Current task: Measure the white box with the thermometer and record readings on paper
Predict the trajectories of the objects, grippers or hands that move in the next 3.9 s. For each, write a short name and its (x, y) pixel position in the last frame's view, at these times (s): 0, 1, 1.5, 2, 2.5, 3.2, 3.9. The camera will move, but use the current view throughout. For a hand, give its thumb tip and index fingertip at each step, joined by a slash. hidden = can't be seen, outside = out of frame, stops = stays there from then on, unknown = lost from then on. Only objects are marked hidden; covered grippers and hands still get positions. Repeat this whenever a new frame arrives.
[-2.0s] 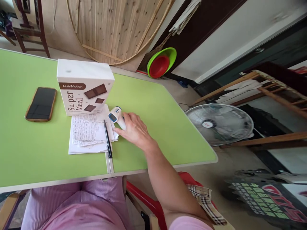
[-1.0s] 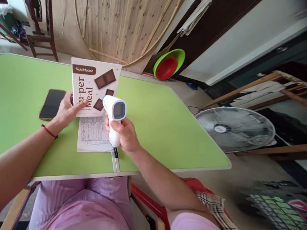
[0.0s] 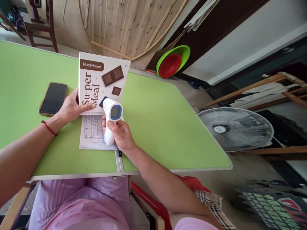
white and blue infrared thermometer: (112, 118) (111, 119) (112, 118) (112, 119) (112, 119) (112, 119) (132, 112)
right hand: (105, 121)/(102, 119) (105, 122)/(104, 126) (105, 121)/(105, 125) (105, 121)/(105, 125) (105, 122)/(104, 124) (105, 122)/(104, 124) (124, 117)/(122, 118)

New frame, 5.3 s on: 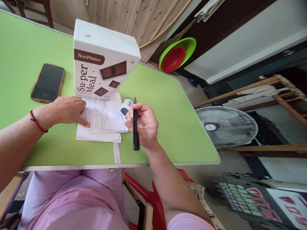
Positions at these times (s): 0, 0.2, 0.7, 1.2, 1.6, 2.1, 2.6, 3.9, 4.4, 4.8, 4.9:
black pen: (136, 125) (151, 124) (138, 127) (134, 126) (134, 127) (135, 126) (135, 126) (137, 126) (135, 125) (143, 130) (131, 130)
right hand: (127, 119)/(130, 108) (134, 113)/(123, 113) (117, 122)/(116, 123) (114, 123)/(114, 124) (115, 123)/(114, 125) (116, 123)/(116, 125) (116, 122)/(117, 124) (119, 122)/(118, 124) (117, 122)/(117, 124) (126, 118)/(123, 117) (125, 118)/(120, 115)

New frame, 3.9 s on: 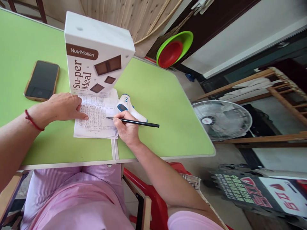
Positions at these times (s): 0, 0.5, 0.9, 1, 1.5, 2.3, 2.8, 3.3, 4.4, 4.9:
white NutriMotion Super Meal box: (97, 55) (97, 55) (97, 55) (97, 55) (97, 55) (97, 55) (96, 57) (98, 55) (106, 61) (107, 64)
white and blue infrared thermometer: (129, 107) (129, 107) (129, 107) (129, 107) (129, 107) (129, 107) (128, 105) (128, 106) (117, 109) (116, 110)
black pen: (133, 122) (132, 121) (139, 126) (128, 126) (116, 121) stops
left hand: (86, 118)/(75, 112) (86, 118)/(76, 112) (86, 118)/(75, 112) (86, 118)/(75, 113) (86, 118)/(74, 113) (82, 116)/(70, 112) (84, 88)/(70, 57) (87, 80)/(77, 75) (95, 85)/(83, 79) (95, 87)/(84, 80)
right hand: (116, 118)/(115, 120) (114, 118)/(114, 120) (122, 114)/(119, 113) (121, 114)/(116, 111) (116, 107)/(110, 110) (116, 109)/(109, 109) (126, 115)/(129, 114) (117, 117)/(109, 111) (107, 119)/(109, 121) (105, 119)/(108, 121)

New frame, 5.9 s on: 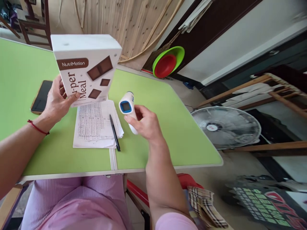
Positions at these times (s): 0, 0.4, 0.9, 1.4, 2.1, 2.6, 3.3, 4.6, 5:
white NutriMotion Super Meal box: (86, 69) (89, 76) stops
white and blue infrared thermometer: (129, 110) (124, 116) stops
black pen: (115, 133) (115, 133) (115, 132) (135, 127) (135, 134) (131, 134) (132, 133) stops
left hand: (85, 95)/(74, 80) (84, 97)/(75, 83) (85, 95)/(70, 81) (94, 139)/(99, 126) (92, 131)/(99, 128) (92, 130)/(101, 131) stops
right hand: (124, 117)/(127, 112) (123, 122)/(127, 123) (112, 128)/(112, 126) (125, 122)/(126, 111) (113, 130)/(113, 131) (111, 130)/(111, 132) (111, 130)/(112, 132) stops

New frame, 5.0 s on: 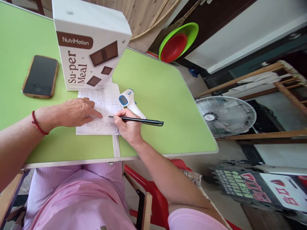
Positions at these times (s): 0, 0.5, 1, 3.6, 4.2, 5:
white NutriMotion Super Meal box: (90, 47) (90, 47) (90, 47) (98, 61) (99, 64) (92, 42)
white and blue infrared thermometer: (130, 103) (130, 103) (130, 103) (106, 112) (107, 112) (129, 98)
black pen: (137, 120) (137, 119) (138, 120) hidden hidden (117, 126)
left hand: (92, 117)/(100, 119) (91, 118)/(101, 119) (91, 117)/(100, 119) (89, 88)/(89, 77) (89, 92)/(87, 79) (81, 76)/(67, 55)
right hand: (115, 117)/(116, 119) (115, 116)/(116, 118) (116, 115)/(117, 117) (101, 118)/(97, 118) (102, 117)/(99, 117) (125, 104)/(132, 100)

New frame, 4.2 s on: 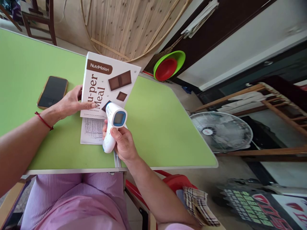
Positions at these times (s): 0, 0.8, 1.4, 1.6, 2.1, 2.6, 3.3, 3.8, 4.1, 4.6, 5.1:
white NutriMotion Super Meal box: (108, 86) (103, 71) (103, 74) stops
white and blue infrared thermometer: (114, 124) (131, 112) (132, 116) stops
black pen: hidden (121, 137) (121, 137) (119, 137) (142, 128) (136, 133) (134, 133) (136, 133) (136, 133) (136, 133) (138, 132)
left hand: (99, 107)/(96, 96) (92, 94)/(81, 77) (86, 88)/(73, 71) (78, 81)/(73, 73) (99, 128)/(101, 124) (98, 131)/(103, 130) stops
right hand: (110, 128)/(105, 128) (127, 117)/(134, 114) (127, 124)/(120, 124) (123, 127)/(115, 129) (124, 126)/(121, 125) (118, 128)/(118, 131) (117, 130)/(117, 133) (117, 129)/(118, 132) (117, 129)/(118, 133) (118, 129)/(119, 132) (120, 128)/(120, 132)

